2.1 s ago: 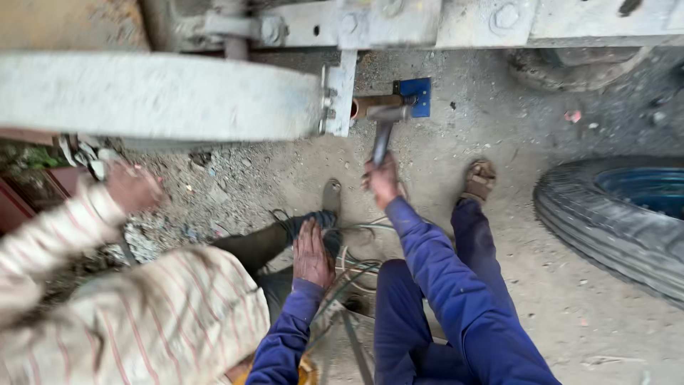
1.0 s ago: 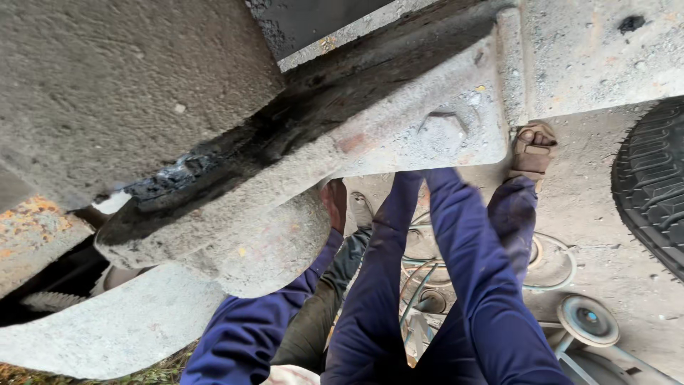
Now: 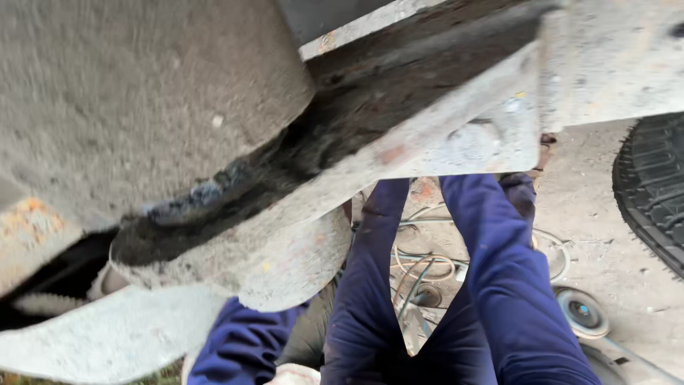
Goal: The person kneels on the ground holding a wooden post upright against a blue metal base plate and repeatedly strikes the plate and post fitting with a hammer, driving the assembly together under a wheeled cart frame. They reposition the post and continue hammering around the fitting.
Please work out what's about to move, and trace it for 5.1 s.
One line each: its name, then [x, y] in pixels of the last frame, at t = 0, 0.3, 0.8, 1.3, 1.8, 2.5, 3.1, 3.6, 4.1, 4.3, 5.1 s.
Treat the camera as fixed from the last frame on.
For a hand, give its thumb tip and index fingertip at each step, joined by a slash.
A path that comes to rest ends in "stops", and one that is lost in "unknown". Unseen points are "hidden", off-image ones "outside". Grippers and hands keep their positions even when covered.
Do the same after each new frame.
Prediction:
steel hammer: hidden hidden hidden hidden [387, 150] [445, 170] [457, 169] [433, 132] [400, 130] [463, 107] hidden
rusty jack post with blue base plate: hidden hidden hidden hidden [360, 148] [354, 155] [347, 159] [339, 168] [338, 167] [339, 164] [330, 171]
left hand: [348, 189]/[338, 173] [351, 188]/[342, 172] [352, 189]/[342, 174] [341, 183]/[332, 168] [319, 178]/[310, 163] [322, 179]/[312, 164] [318, 187]/[306, 166] [316, 182]/[308, 172] [319, 191]/[315, 173] [317, 188]/[310, 166] [317, 187]/[307, 173]
right hand: [403, 77]/[409, 72] [430, 53]/[436, 51] [464, 45]/[469, 49] [441, 100]/[445, 106] [385, 160]/[385, 166] [424, 168]/[422, 170] [444, 155]/[443, 151] [403, 136]/[409, 136] [398, 125]/[406, 115] [450, 115]/[461, 103] [398, 98]/[408, 79]

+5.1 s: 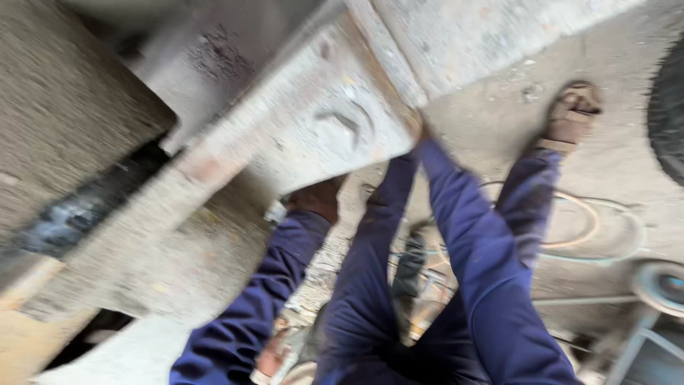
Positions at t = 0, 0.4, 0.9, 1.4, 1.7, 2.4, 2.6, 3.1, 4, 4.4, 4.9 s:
steel hammer: hidden hidden hidden hidden [446, 139] [404, 180] [408, 189] [403, 198] [416, 205] [412, 181] [434, 184]
rusty jack post with blue base plate: [336, 183] [339, 178] [342, 174] [346, 157] [347, 143] [333, 134] [332, 132] [332, 132] [329, 132] [336, 135] [333, 134]
left hand: [329, 200]/[318, 189] [329, 199]/[326, 189] [330, 202]/[325, 194] [329, 197]/[318, 185] [324, 194]/[308, 164] [282, 191]/[278, 144] [276, 190]/[271, 149] [278, 182]/[279, 139] [272, 194]/[273, 142] [285, 199]/[278, 153] [281, 198]/[275, 153]
right hand: [384, 96]/[390, 75] [379, 95]/[387, 73] [377, 89]/[381, 68] [387, 99]/[394, 79] [415, 151]/[414, 151] [395, 169]/[397, 179] [399, 165]/[397, 172] [393, 169]/[393, 178] [396, 183]/[394, 189] [395, 175]/[395, 175] [411, 175]/[408, 173]

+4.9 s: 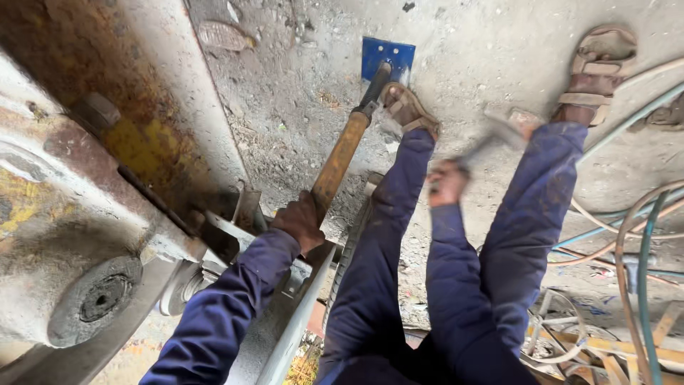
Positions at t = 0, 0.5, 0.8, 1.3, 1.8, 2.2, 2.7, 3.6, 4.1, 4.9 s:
steel hammer: [483, 144] [503, 129] [392, 124] [398, 128] [482, 146] [610, 115] [548, 75] [395, 82] [437, 113] [359, 217]
rusty jack post with blue base plate: [341, 156] [341, 155] [341, 154] [341, 155] [343, 154] [343, 154] [343, 155] [343, 158] [344, 152] [360, 138]
left hand: [317, 234]/[300, 198] [318, 235]/[301, 200] [315, 237]/[300, 203] [317, 236]/[300, 199] [319, 235]/[301, 200] [319, 237]/[303, 203] [323, 235]/[313, 210] [331, 229]/[320, 224] [334, 199]/[312, 187] [371, 171]/[348, 159]
right hand: [448, 151]/[445, 150] [470, 142]/[474, 136] [377, 158]/[384, 150] [383, 153]/[389, 153] [421, 130]/[418, 132] [541, 110]/[534, 106] [496, 105]/[508, 100] [399, 121]/[402, 115] [446, 166]/[453, 155] [387, 254]/[389, 238]

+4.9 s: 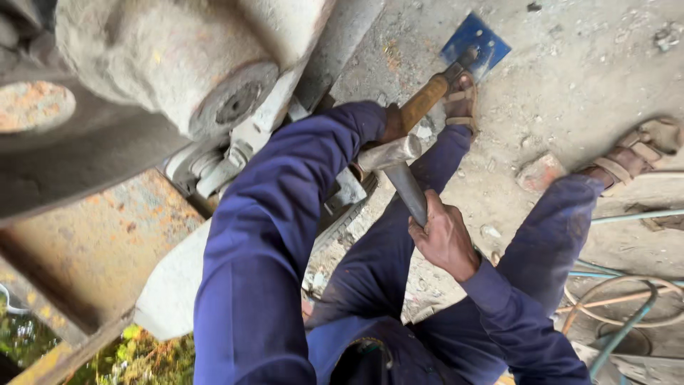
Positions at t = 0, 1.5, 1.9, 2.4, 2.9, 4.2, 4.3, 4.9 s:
steel hammer: [400, 175] [532, 126] [476, 95] [464, 89] [458, 88] [542, 58] [601, 75] [555, 210]
left hand: [413, 141]/[391, 119] [367, 146]/[371, 108] [372, 150]/[374, 113] [373, 149]/[374, 111] [371, 149]/[372, 114] [382, 151]/[378, 120] [381, 153]/[378, 119] [402, 147]/[383, 136]
right hand: [409, 220]/[419, 207] [491, 151]/[500, 142] [444, 118]/[451, 114] [437, 114]/[443, 111] [451, 106]/[459, 99] [545, 59]/[554, 48] [575, 86]/[586, 74] [475, 227]/[488, 224]

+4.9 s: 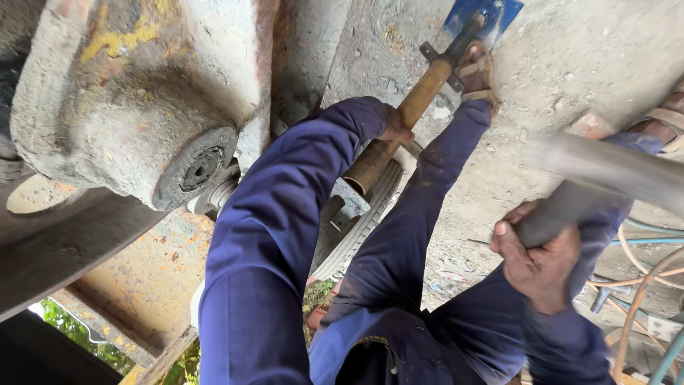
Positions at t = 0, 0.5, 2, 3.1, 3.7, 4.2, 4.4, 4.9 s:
steel hammer: [582, 192] [460, 183] hidden [617, 190] [624, 199] [632, 210] [655, 274] outside
rusty jack post with blue base plate: [416, 105] [416, 103] [406, 93] [404, 122] stops
left hand: [413, 138]/[393, 129] [413, 139]/[396, 135] [357, 132]/[341, 102] [467, 126]/[466, 118] [568, 350]/[566, 343] outside outside [505, 172]/[506, 162]
right hand: [493, 221]/[508, 215] [446, 228]/[459, 209] unknown

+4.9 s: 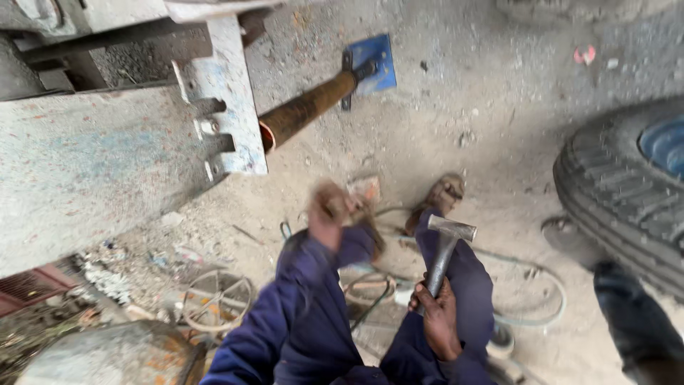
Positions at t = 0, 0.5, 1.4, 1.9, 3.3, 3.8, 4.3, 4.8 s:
steel hammer: [444, 252] [409, 140] [423, 142] [355, 121] [423, 85] [377, 42] [372, 30] [399, 36]
rusty jack post with blue base plate: [315, 104] [316, 100] [335, 72] [329, 73] [318, 118] [315, 111] [316, 107] [313, 105]
left hand: [335, 192]/[339, 185] [329, 113]/[313, 90] [362, 55]/[338, 34] [355, 57]/[330, 34] [312, 62]/[285, 52] [291, 71]/[265, 72] [292, 80]/[246, 89] [295, 69]/[254, 74]
right hand: [418, 288]/[423, 278] [397, 182]/[401, 170] [404, 169]/[413, 151] [338, 155]/[346, 138] [406, 109]/[413, 95] [377, 79]/[375, 58] [372, 76]/[371, 67] [381, 62]/[379, 50]

